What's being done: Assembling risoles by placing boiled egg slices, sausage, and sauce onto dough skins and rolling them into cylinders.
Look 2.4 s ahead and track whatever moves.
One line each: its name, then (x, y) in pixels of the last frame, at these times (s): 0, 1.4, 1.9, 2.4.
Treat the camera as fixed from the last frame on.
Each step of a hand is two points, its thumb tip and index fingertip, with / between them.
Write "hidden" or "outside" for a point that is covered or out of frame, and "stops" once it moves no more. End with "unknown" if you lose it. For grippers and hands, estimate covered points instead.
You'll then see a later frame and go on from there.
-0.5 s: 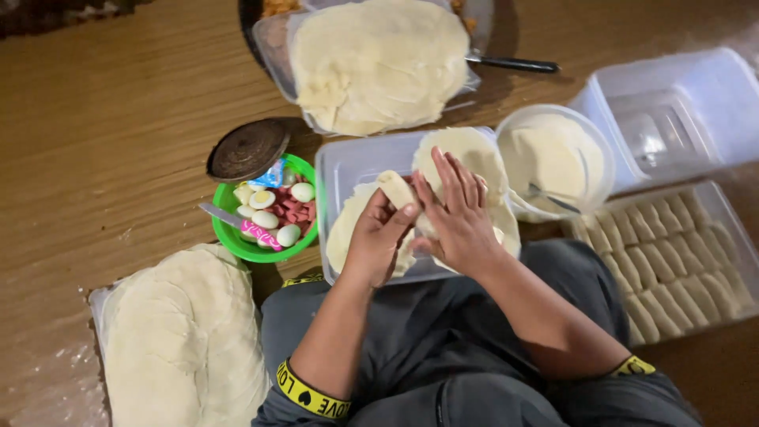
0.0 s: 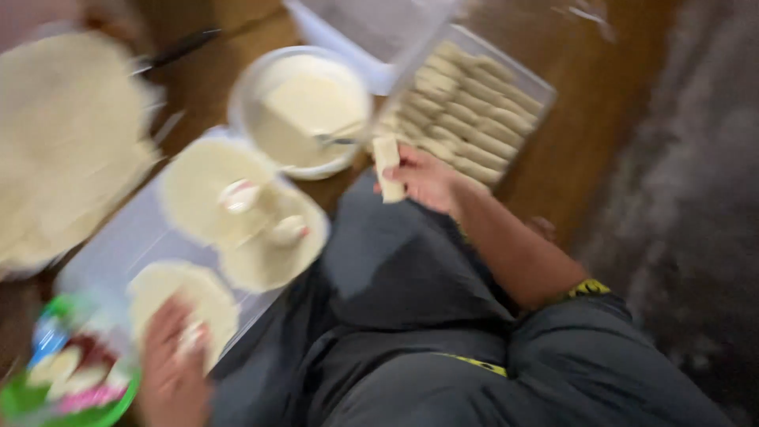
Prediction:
dough skin with egg and sausage filling: (185, 312) (190, 292) (196, 271) (186, 271)
left hand: (207, 338)/(201, 330) (172, 394)/(150, 395) (136, 348)/(133, 350) (131, 381)/(119, 382)
right hand: (391, 177)/(378, 155) (194, 365)/(181, 358) (152, 333)/(146, 333) (139, 370)/(114, 368)

